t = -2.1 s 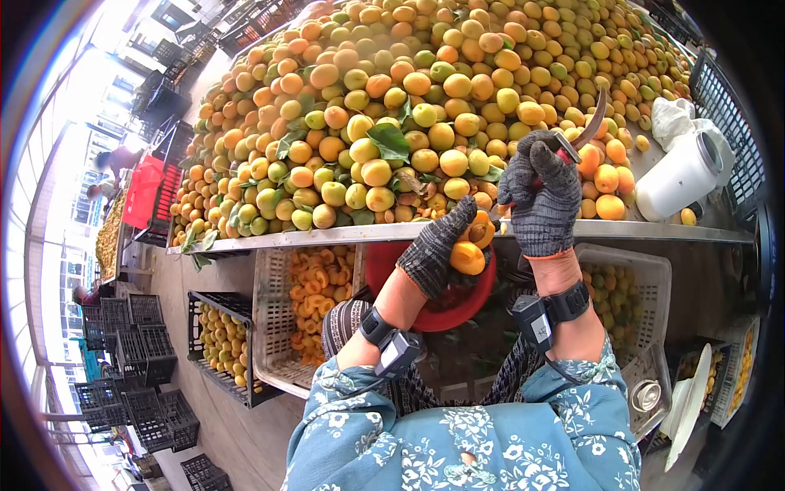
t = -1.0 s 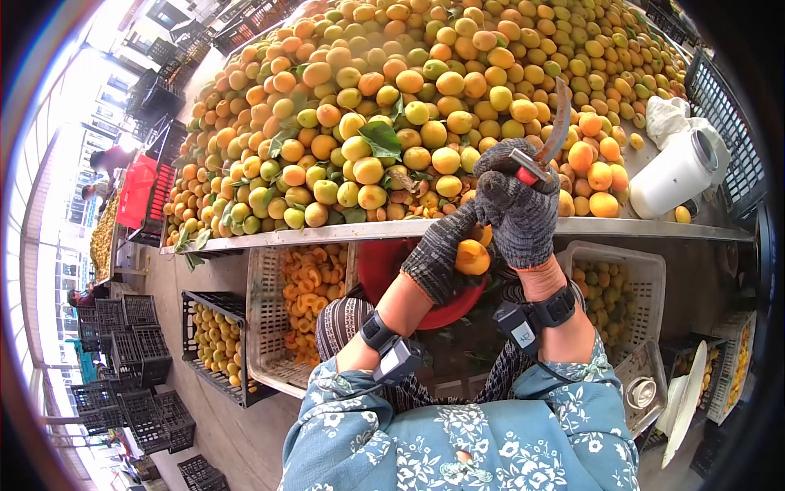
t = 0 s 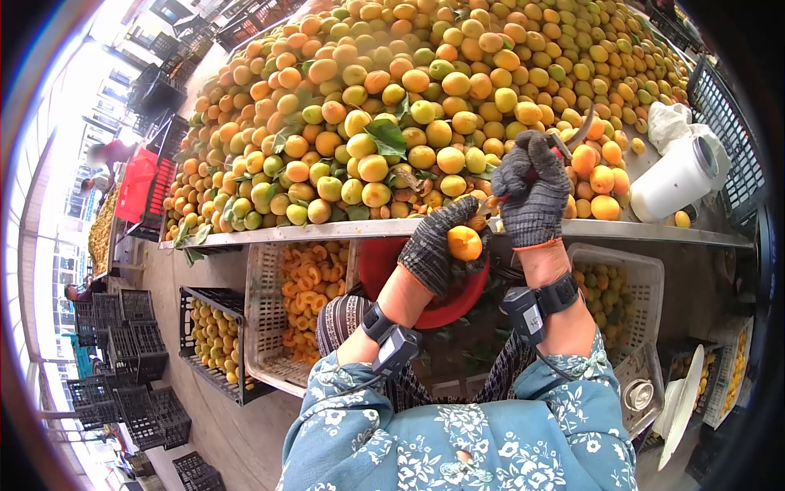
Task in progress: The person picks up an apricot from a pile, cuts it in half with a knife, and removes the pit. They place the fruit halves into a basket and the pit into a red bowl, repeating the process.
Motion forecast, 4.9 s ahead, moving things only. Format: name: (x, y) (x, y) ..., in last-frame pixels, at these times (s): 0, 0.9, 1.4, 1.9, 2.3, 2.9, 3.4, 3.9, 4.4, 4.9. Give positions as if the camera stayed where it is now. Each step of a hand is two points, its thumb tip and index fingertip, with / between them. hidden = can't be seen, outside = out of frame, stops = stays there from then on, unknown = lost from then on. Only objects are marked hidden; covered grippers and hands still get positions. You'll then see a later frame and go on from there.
curved knife with red handle: (559, 147) (529, 146) (522, 150) (525, 153) (524, 156) (436, 183) (437, 191) (460, 242) (491, 321) (562, 403)
orange apricot: (465, 241) (312, 234) hidden hidden hidden hidden hidden hidden hidden hidden
yellow-orange apricot: (328, 144) (328, 144) (328, 144) (317, 137) (308, 131) (382, 159) (391, 159) (412, 194) (452, 279) (515, 327)
left hand: (465, 204)/(473, 206) (318, 209)/(324, 214) (298, 189)/(295, 180) (323, 144)/(327, 127) (326, 147)/(322, 132) (384, 174)/(382, 141) (397, 171)/(402, 139) (404, 202)/(408, 170) (451, 291)/(443, 231) (512, 356)/(535, 288)
right hand: (539, 139)/(518, 141) (505, 147)/(495, 149) (496, 152)/(492, 157) (502, 159)/(494, 164) (501, 161)/(496, 169) (440, 188)/(432, 192) (440, 195)/(434, 196) (449, 229)/(441, 210) (477, 349)/(479, 295) (532, 443)/(550, 376)

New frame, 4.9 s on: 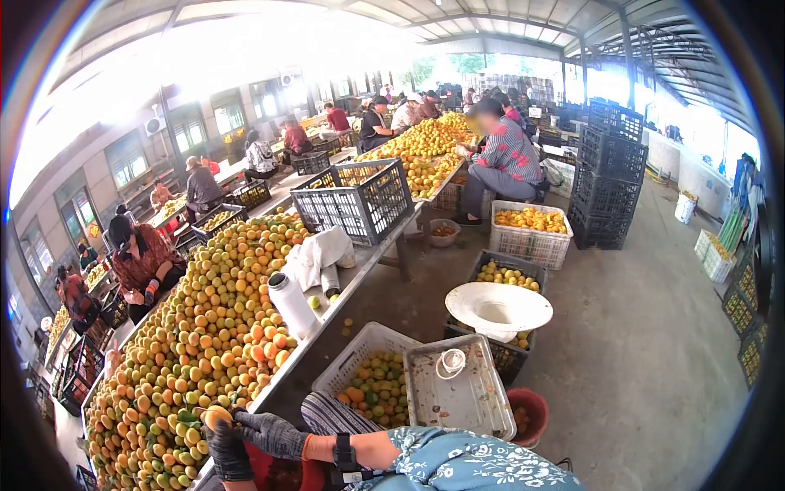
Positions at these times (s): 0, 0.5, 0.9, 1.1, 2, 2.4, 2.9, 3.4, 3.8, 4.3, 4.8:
yellow-orange apricot: (217, 419) (221, 425) (219, 420) (222, 423) (224, 421) (225, 427) (222, 423) (226, 427) (226, 428) (234, 433) (237, 427)
right hand: (235, 432)/(230, 418) (240, 435)/(233, 423) (239, 433)/(233, 420) (240, 439)/(233, 425) (240, 433)/(235, 422) (242, 436)/(237, 427) (242, 441)/(239, 427) (240, 441)/(239, 429) (241, 442)/(238, 429) (249, 446)/(242, 429) (247, 436)/(242, 427)

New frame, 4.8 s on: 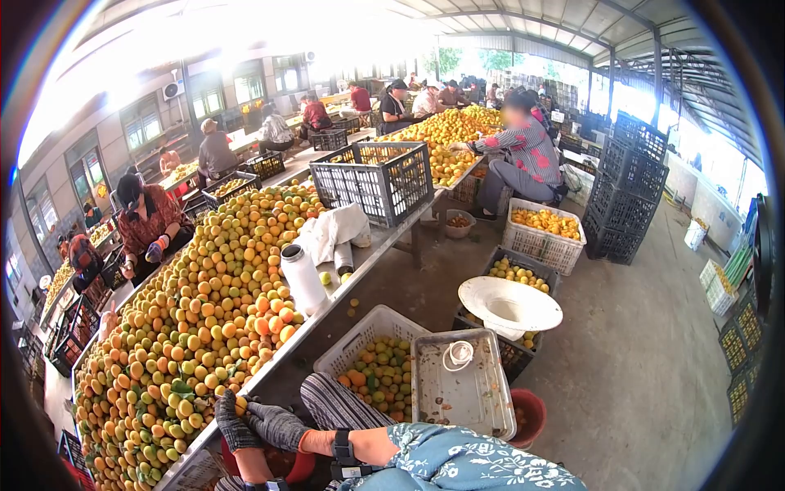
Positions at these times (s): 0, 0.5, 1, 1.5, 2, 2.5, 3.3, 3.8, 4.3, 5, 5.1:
curved knife with red handle: (247, 406) (242, 413) (238, 389) (232, 379) (233, 363) (198, 376) (192, 391) (194, 393) (195, 400) (198, 391) (198, 393)
yellow-orange apricot: (237, 405) (223, 410) (228, 408) (234, 407) (217, 397) (196, 409) stops
left hand: (221, 389)/(229, 389) (203, 399)/(218, 394) (232, 405)/(234, 393) (218, 402)/(230, 393) (195, 409)/(203, 393) (180, 412)/(189, 402) (187, 413)/(186, 402) (210, 408)/(194, 398) stops
right hand: (247, 416)/(242, 405) (242, 423)/(241, 421) (245, 420)/(238, 396) (240, 413)/(228, 395) (238, 383)/(239, 389) (203, 394)/(193, 387) (192, 402)/(189, 398) (194, 405)/(195, 403) stops

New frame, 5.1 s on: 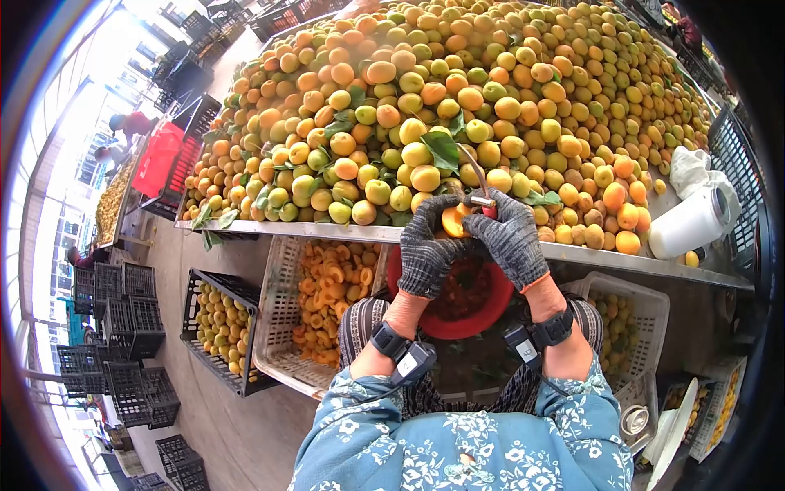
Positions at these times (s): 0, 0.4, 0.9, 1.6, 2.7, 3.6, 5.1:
curved knife with red handle: (483, 200) (491, 226) (531, 199) (542, 190) (516, 225) (479, 202) (475, 205)
yellow-orange apricot: (455, 221) (380, 219) hidden hidden hidden hidden hidden
large yellow-orange apricot: (381, 72) (381, 72) (381, 72) (381, 72) (384, 55) (434, 166) (445, 176)
left hand: (483, 245)/(456, 200) (392, 235)/(377, 191) (316, 230)/(292, 213) (435, 186)/(414, 168) (402, 76)/(382, 56) (426, 169)/(434, 144) (425, 163)/(438, 165)
right hand: (467, 220)/(471, 204) (482, 250)/(480, 239) (508, 205)/(505, 201) (526, 188)/(524, 187) (504, 237)/(511, 230) (475, 203)/(470, 201) (470, 214)/(475, 202)

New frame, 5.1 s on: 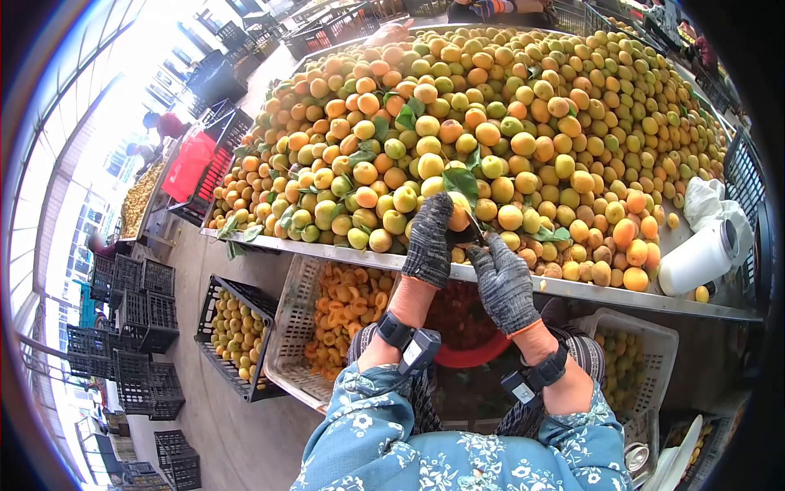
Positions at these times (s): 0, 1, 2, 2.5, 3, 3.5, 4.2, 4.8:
curved knife with red handle: (482, 241) (495, 233) (476, 245) (484, 246) (523, 221) (563, 214) (605, 216) (608, 219)
large yellow-orange apricot: (455, 211) (486, 219) (462, 225) (446, 216) (495, 240) (504, 227) (509, 268) (527, 285)
brown apricot pit: hidden hidden hidden hidden hidden hidden (514, 259) (529, 276)
left hand: (437, 198)/(450, 200) (481, 214)/(488, 207) (451, 205)/(462, 203) (429, 194)/(447, 197) (490, 219)/(509, 216) (459, 213)/(480, 215) (496, 229)/(524, 243) (522, 249)/(531, 250)
right hand: (475, 249)/(483, 237) (489, 242)/(494, 235) (466, 251)/(473, 239) (474, 256)/(479, 254) (495, 245)/(497, 219) (542, 226)/(529, 208) (601, 202)/(582, 202) (579, 212)/(571, 215)

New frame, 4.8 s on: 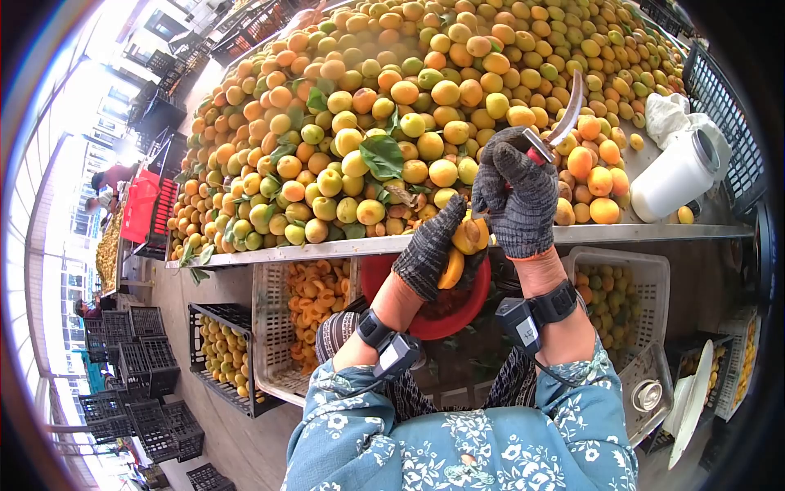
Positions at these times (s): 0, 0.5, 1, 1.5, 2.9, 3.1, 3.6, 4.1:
curved knife with red handle: (540, 147) (531, 138) (531, 142) (547, 142) (455, 162) (431, 203) (495, 153) (508, 154)
large yellow-orange apricot: (465, 244) (457, 249) (452, 249) (464, 246) (394, 205) (363, 211) hidden hidden
brown apricot pit: (472, 232) (463, 234) (465, 212) (477, 204) (427, 204) hidden hidden hidden
left hand: (456, 205)/(469, 203) (451, 206)/(469, 206) (448, 209)/(472, 221) (459, 210)/(479, 212) (365, 172)/(381, 170) (331, 178)/(348, 177) (236, 262)/(239, 258) (346, 128)/(333, 125)
right hand: (499, 148)/(492, 154) (515, 134)/(500, 152) (520, 132)/(503, 152) (538, 130)/(521, 146) (438, 189)/(426, 187) (428, 226)/(422, 224) (469, 164)/(460, 166) (486, 163)/(475, 168)

